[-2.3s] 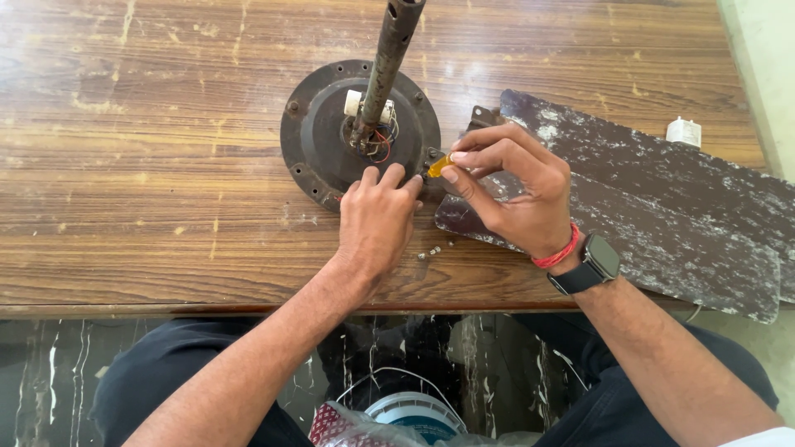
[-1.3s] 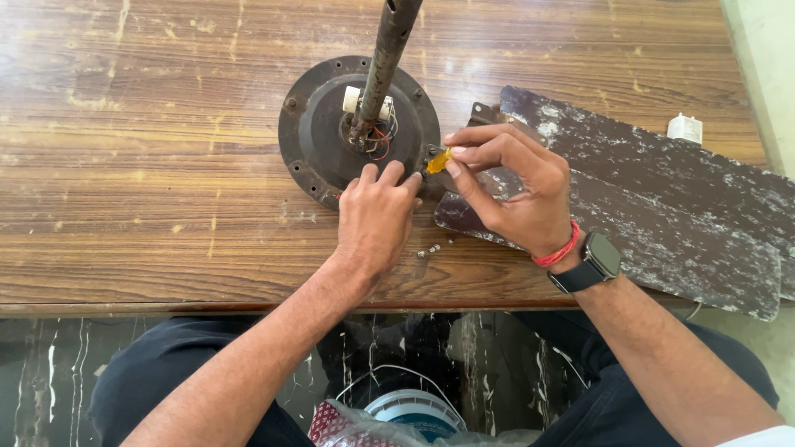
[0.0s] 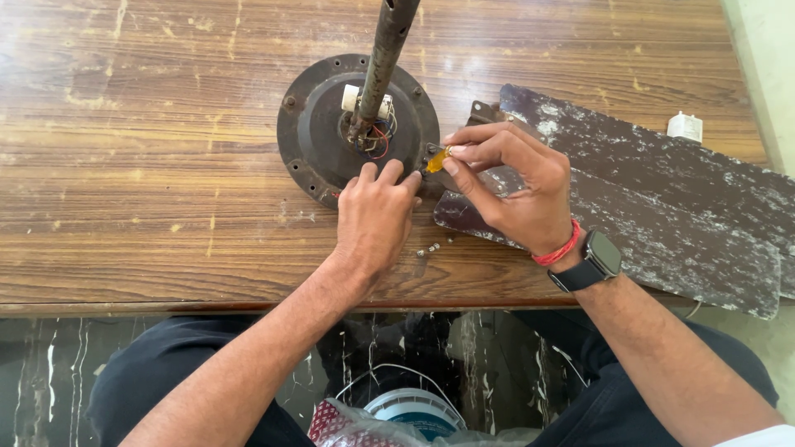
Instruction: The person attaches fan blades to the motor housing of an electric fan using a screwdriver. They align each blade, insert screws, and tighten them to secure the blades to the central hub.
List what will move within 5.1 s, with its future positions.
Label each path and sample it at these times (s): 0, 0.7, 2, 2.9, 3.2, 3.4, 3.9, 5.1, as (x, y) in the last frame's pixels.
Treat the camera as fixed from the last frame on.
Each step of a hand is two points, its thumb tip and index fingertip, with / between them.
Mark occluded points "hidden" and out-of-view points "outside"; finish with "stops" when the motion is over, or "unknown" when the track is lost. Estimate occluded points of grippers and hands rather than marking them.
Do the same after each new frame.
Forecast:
yellow-handled screwdriver: (437, 160) (439, 160) (438, 160) (436, 161) (436, 160) (437, 161) (445, 158) (495, 220)
fan motor housing with downrod: (358, 130) (358, 131) (358, 132) (357, 132) (357, 132) (357, 133) (356, 132) (346, 163)
left hand: (415, 203)/(415, 175) (414, 203)/(415, 176) (414, 203)/(414, 177) (413, 203)/(415, 178) (414, 204)/(414, 178) (414, 204)/(414, 178) (413, 202)/(413, 176) (398, 215)/(398, 195)
right hand: (450, 163)/(459, 157) (449, 166)/(459, 158) (449, 164)/(457, 153) (449, 163)/(454, 151) (446, 165)/(453, 152) (446, 161)/(456, 148) (438, 162)/(450, 150) (489, 169)/(490, 149)

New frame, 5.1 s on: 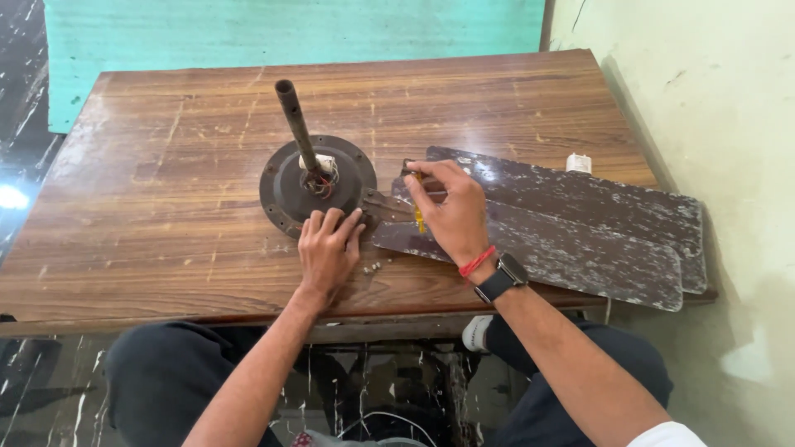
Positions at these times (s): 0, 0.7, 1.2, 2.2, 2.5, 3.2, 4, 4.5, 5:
yellow-handled screwdriver: (419, 216) (424, 202) hidden hidden (455, 134) (449, 160) (442, 166) (434, 169) (432, 164)
fan motor housing with downrod: (318, 186) (319, 169) (324, 166) (314, 162) (316, 148) (317, 167) (335, 150) (343, 147) (342, 145)
worn brown fan blade: (540, 251) (540, 251) (540, 251) (508, 72) (436, 40) (440, 41) (332, 31) (313, 30) (299, 33)
worn brown fan blade: (559, 199) (559, 199) (559, 199) (559, 199) (554, 176) (556, 192) (551, 191) (545, 189) (540, 185)
left hand: (360, 226)/(358, 210) (342, 200)/(272, 140) (329, 148)/(322, 129) (315, 144)/(299, 131) (331, 138)/(315, 119) (343, 183)/(325, 146) (367, 148)/(339, 131) (371, 153)/(346, 123) (381, 171)/(337, 123)
right hand: (409, 179)/(409, 165) (398, 224)/(412, 206) (415, 236)/(411, 215) (428, 152)/(436, 140) (429, 142)/(443, 138) (422, 177)/(432, 154) (417, 185)/(423, 161) (408, 185)/(413, 159) (406, 177)/(410, 150)

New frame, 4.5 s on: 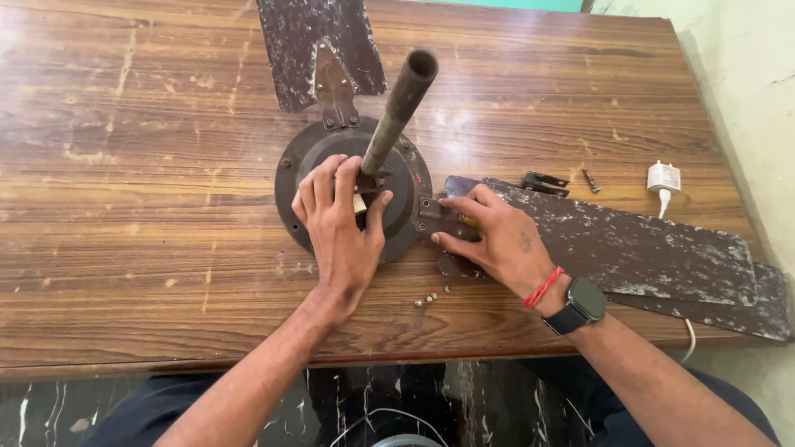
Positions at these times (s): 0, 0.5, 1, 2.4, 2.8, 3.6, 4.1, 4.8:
worn brown fan blade: (317, 27) (299, 33) (320, 37) (315, 61) stops
left hand: (389, 196)/(359, 160) (402, 221)/(348, 162) (396, 221)/(351, 154) (408, 216)/(348, 158) stops
right hand: (436, 239)/(442, 203) (434, 230)/(440, 192) (431, 233)/(437, 196) (424, 232)/(435, 189) stops

